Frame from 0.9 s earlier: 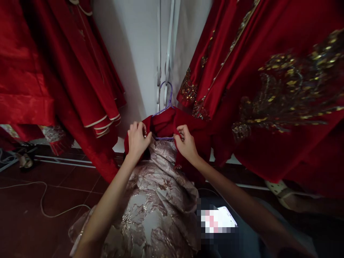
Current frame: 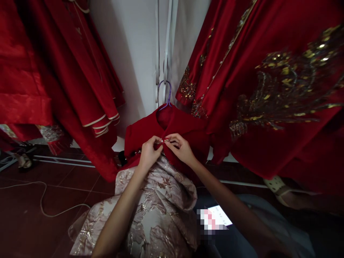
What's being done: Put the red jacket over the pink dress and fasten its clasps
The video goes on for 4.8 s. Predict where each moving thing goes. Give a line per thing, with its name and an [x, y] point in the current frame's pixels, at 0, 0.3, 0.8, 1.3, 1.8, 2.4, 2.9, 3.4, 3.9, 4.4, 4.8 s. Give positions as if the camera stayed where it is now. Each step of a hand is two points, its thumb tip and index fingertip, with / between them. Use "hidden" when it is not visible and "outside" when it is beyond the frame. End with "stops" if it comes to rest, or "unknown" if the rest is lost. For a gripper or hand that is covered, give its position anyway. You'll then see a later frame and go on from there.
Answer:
left hand: [162, 146]/[163, 143] [165, 146]/[164, 144] [167, 146]/[168, 145] [145, 161]/[145, 155] [155, 151]/[156, 151] [166, 158]/[167, 155] [150, 157]/[146, 152] [150, 151]/[146, 146] stops
right hand: [167, 144]/[167, 139] [168, 143]/[167, 138] [168, 144]/[165, 135] [174, 159]/[174, 152] [185, 144]/[183, 145] [169, 160]/[173, 150] [169, 157]/[171, 155] [153, 145]/[156, 143] [162, 150]/[165, 146] [162, 158]/[165, 151] [162, 158]/[162, 155]

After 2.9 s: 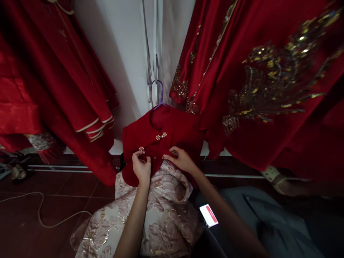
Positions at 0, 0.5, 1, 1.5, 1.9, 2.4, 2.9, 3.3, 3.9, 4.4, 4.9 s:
left hand: [147, 157]/[142, 153] [146, 152]/[142, 147] [145, 151]/[141, 147] [144, 151]/[141, 148] [145, 151]/[143, 148] [140, 151]/[139, 147] [142, 152]/[139, 147] [142, 150]/[140, 147] [142, 151]/[141, 148] [152, 159]/[155, 152] [155, 158]/[153, 154]
right hand: [165, 156]/[167, 154] [148, 145]/[152, 143] [158, 150]/[160, 145] [159, 157]/[161, 150] [158, 157]/[159, 154] [144, 148]/[145, 145] [147, 148]/[147, 146] [146, 148]/[145, 146] [146, 146]/[146, 143] [166, 157]/[165, 155] [165, 157]/[166, 156]

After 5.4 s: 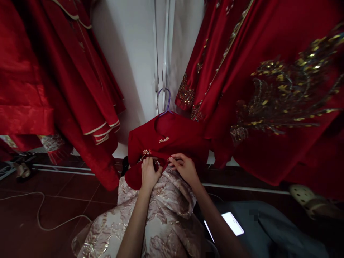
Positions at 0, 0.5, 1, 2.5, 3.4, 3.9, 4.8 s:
right hand: [170, 158]/[172, 158] [169, 159]/[169, 158] [160, 161]/[159, 159] [168, 168]/[168, 167] [166, 166]/[164, 163] [165, 167]/[163, 164] [166, 167]/[163, 165]

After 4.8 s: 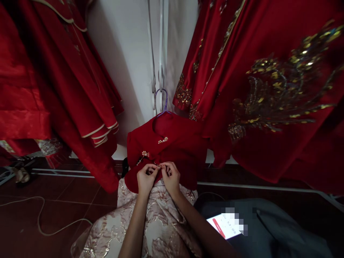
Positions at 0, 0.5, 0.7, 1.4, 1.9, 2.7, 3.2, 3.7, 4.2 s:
left hand: [159, 169]/[157, 168] [150, 163]/[152, 163] [146, 156]/[148, 155] [145, 156]/[147, 155] [147, 156]/[148, 155] [164, 142]/[164, 139] [168, 145]/[168, 142] [163, 139]/[164, 140] [147, 140]/[146, 130]
right hand: [165, 168]/[162, 166] [166, 170]/[165, 165] [168, 171]/[166, 166] [167, 171]/[165, 166] [167, 171]/[165, 166] [168, 172]/[166, 167] [168, 172]/[166, 168] [170, 167]/[169, 164] [163, 129]/[174, 128]

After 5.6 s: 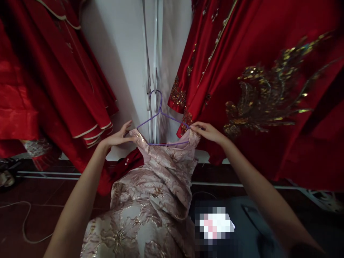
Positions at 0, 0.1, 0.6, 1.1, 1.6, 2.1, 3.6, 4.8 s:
left hand: [135, 141]/[135, 135] [138, 133]/[139, 134] [129, 148]/[126, 153] [163, 149]/[164, 151] [162, 153]/[164, 154] [166, 150]/[168, 149] [126, 143]/[127, 142] [128, 154]/[129, 156]
right hand: [192, 128]/[190, 130] [192, 128]/[189, 129] [204, 138]/[204, 141] [200, 132]/[198, 132] [211, 126]/[210, 127] [191, 124]/[190, 125] [191, 121]/[194, 123] [190, 122]/[193, 124]

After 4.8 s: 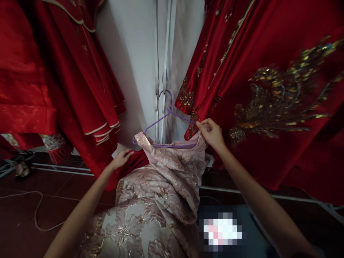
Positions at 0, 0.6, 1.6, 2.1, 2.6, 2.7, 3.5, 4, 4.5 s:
red jacket with jeweled clasps: [133, 162] [140, 151] [152, 135] [166, 135] [170, 137] [170, 137] [171, 141] stops
left hand: [134, 153]/[135, 155] [158, 116]/[158, 118] [147, 122]/[147, 127] [148, 123]/[148, 128] [152, 129]/[151, 132] [154, 131]/[152, 132] [166, 153]/[165, 150] [166, 153]/[164, 150] [169, 156]/[169, 154]
right hand: [198, 124]/[200, 127] [192, 129]/[198, 136] [173, 128]/[172, 123] [215, 129]/[211, 124] [207, 138]/[213, 136] [200, 135]/[208, 138] [174, 149]/[173, 149] [174, 152]/[173, 148] [172, 152]/[171, 149]

